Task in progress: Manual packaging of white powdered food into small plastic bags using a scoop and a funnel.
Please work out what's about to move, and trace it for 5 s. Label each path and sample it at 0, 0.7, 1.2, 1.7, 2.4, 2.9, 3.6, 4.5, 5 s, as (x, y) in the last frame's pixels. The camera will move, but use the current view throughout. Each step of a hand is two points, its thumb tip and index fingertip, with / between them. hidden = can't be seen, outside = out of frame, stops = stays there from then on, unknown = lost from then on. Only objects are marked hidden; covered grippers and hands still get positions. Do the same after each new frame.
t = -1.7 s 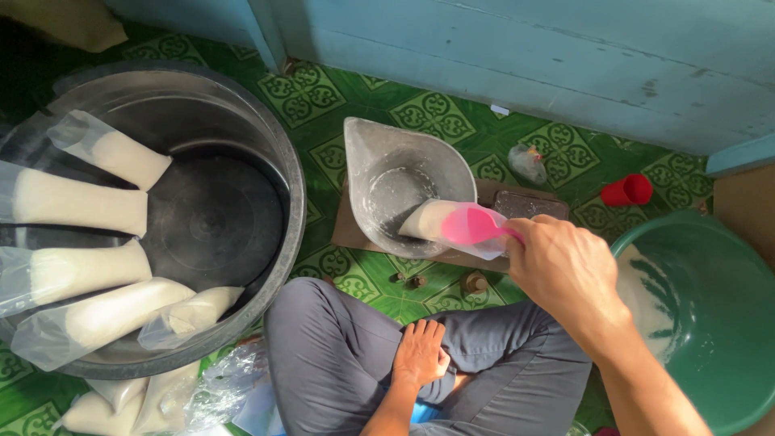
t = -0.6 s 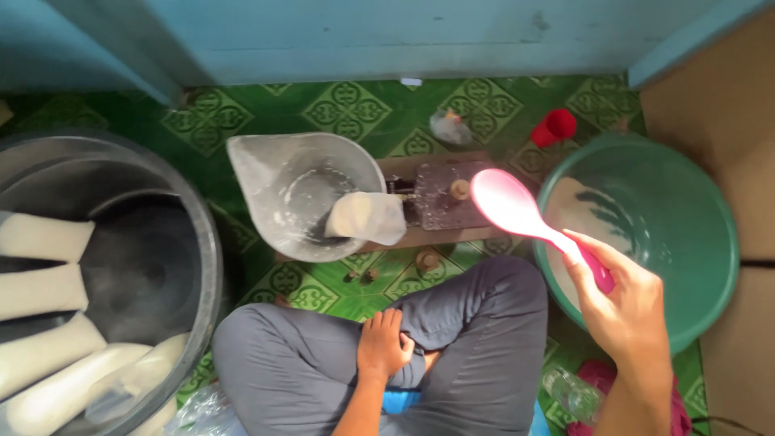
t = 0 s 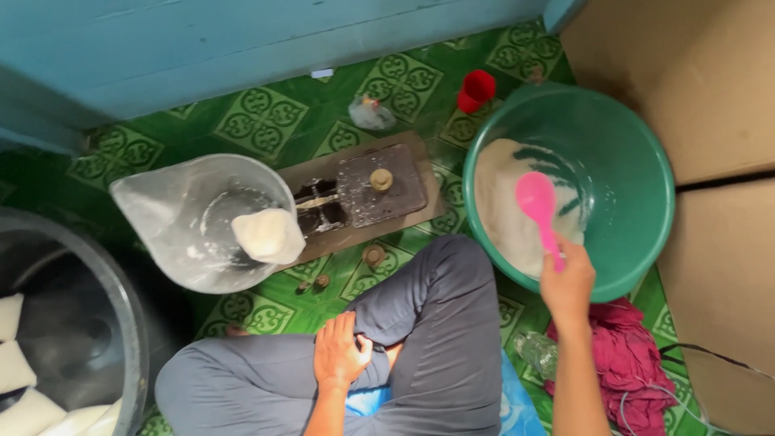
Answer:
pink plastic scoop: (542, 216) (521, 222) (511, 212) (539, 218) (534, 220) (487, 220) (325, 272) (261, 255) (243, 257)
right hand: (551, 257)/(555, 237) (535, 254)/(532, 238) (527, 240)/(521, 222) (549, 258)/(548, 239) (554, 258)/(558, 238) (523, 255)/(529, 228) (367, 291)/(355, 261) (297, 270)/(291, 248) (274, 271)/(273, 246)

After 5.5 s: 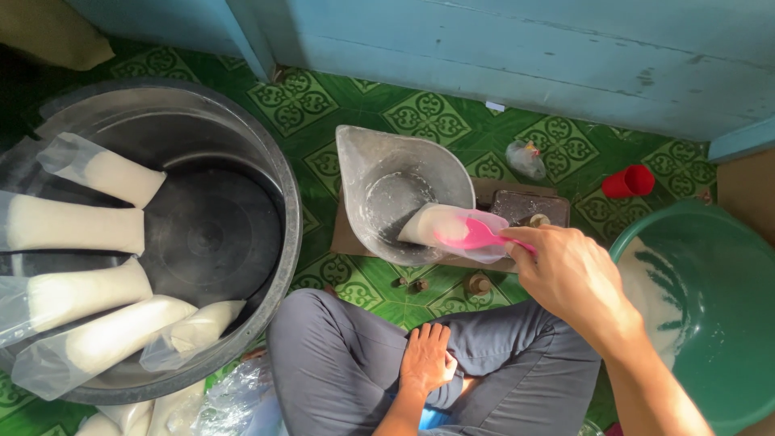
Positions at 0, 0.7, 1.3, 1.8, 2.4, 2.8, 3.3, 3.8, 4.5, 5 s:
pink plastic scoop: (486, 236) (473, 233) (499, 238) (602, 272) (684, 316) (667, 328) (646, 310) (659, 309) (677, 321) (697, 313)
right hand: (519, 252)/(508, 238) (508, 249)/(500, 238) (539, 258)/(528, 243) (649, 309)/(636, 277) (695, 360)/(697, 344) (673, 367)/(676, 348) (652, 343)/(646, 326) (665, 348)/(662, 325) (681, 365)/(679, 347) (715, 359)/(727, 340)

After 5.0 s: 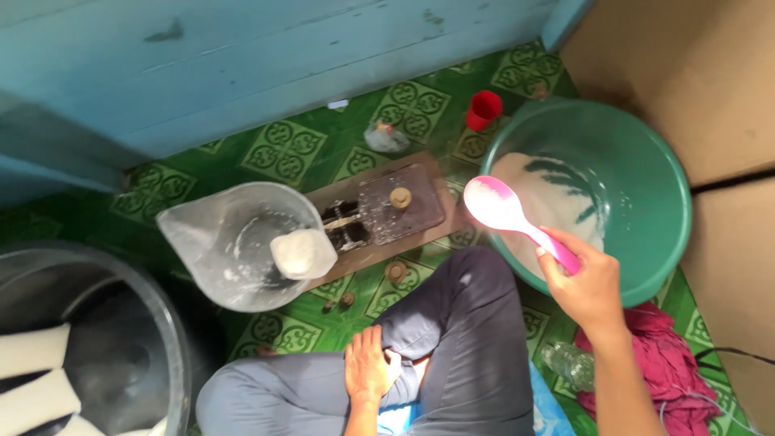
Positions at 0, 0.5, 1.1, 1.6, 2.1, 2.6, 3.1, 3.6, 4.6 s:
pink plastic scoop: (517, 220) (413, 257) (315, 267) (290, 261) (276, 260) (270, 260) (278, 255) (327, 258) (544, 219)
right hand: (545, 255)/(549, 232) (454, 290)/(443, 251) (344, 280)/(341, 257) (321, 272)/(321, 250) (299, 266)/(302, 249) (292, 262)/(298, 250) (305, 260)/(310, 246) (362, 271)/(357, 249) (560, 248)/(565, 231)

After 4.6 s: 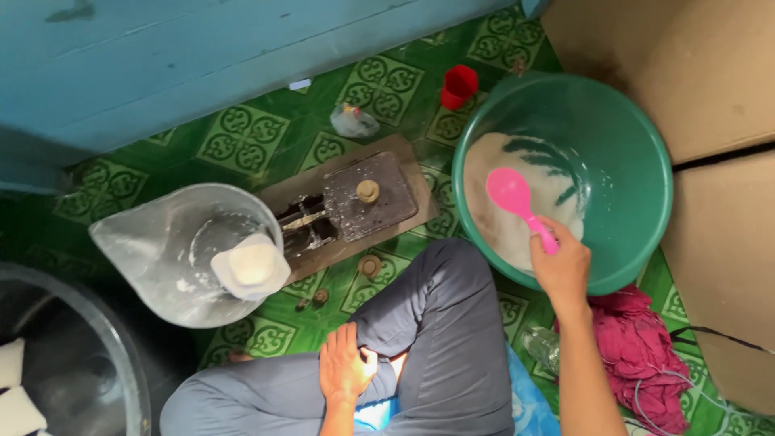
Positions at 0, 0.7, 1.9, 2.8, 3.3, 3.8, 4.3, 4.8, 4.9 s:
pink plastic scoop: (522, 208) (502, 205) (531, 206) (412, 253) (286, 294) (240, 287) (218, 283) (207, 287) (207, 288)
right hand: (539, 239)/(544, 220) (516, 238)/(510, 215) (544, 247)/(547, 226) (451, 290)/(448, 250) (319, 313)/(320, 281) (271, 300)/(274, 270) (242, 290)/(246, 269) (229, 289)/(241, 272) (228, 290)/(241, 271)

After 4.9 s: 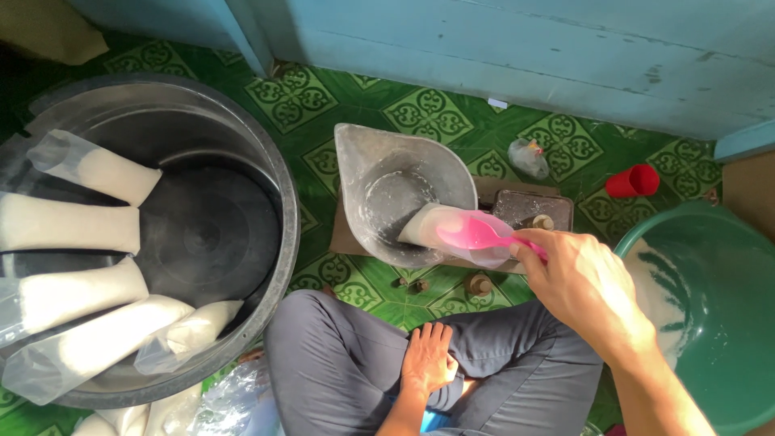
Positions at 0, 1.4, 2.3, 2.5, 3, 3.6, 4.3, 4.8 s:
pink plastic scoop: (488, 237) (661, 290) (702, 349) (716, 353) (680, 333) (687, 310) (703, 300) (671, 276)
right hand: (524, 251)/(523, 241) (698, 336)/(700, 309) (707, 389)/(706, 372) (717, 389)/(713, 368) (676, 377)/(679, 354) (689, 353)/(685, 322) (711, 344)/(705, 314) (686, 320)/(674, 292)

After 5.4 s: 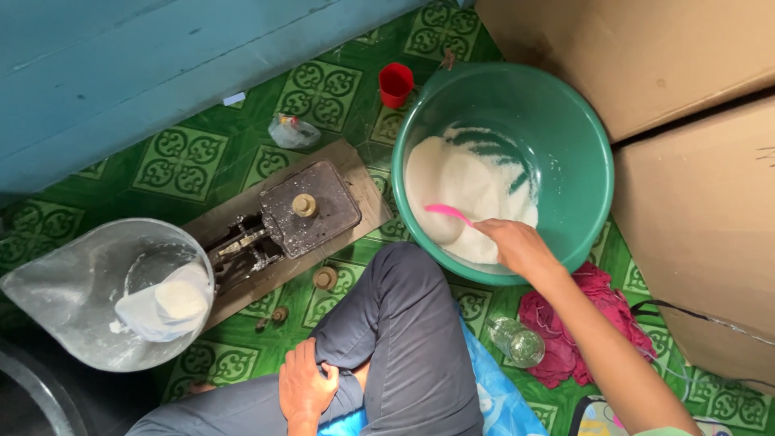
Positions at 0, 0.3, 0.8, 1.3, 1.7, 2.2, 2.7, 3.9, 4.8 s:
pink plastic scoop: (455, 213) (512, 183) (500, 202) (512, 204) (529, 224) (506, 243) (473, 234) (465, 230) (479, 224)
right hand: (506, 248)/(477, 224) (547, 218)/(528, 190) (530, 230)/(512, 207) (554, 244)/(527, 210) (545, 255)/(545, 253) (523, 269)/(519, 257) (503, 287)/(489, 253) (499, 266)/(484, 240) (512, 262)/(503, 240)

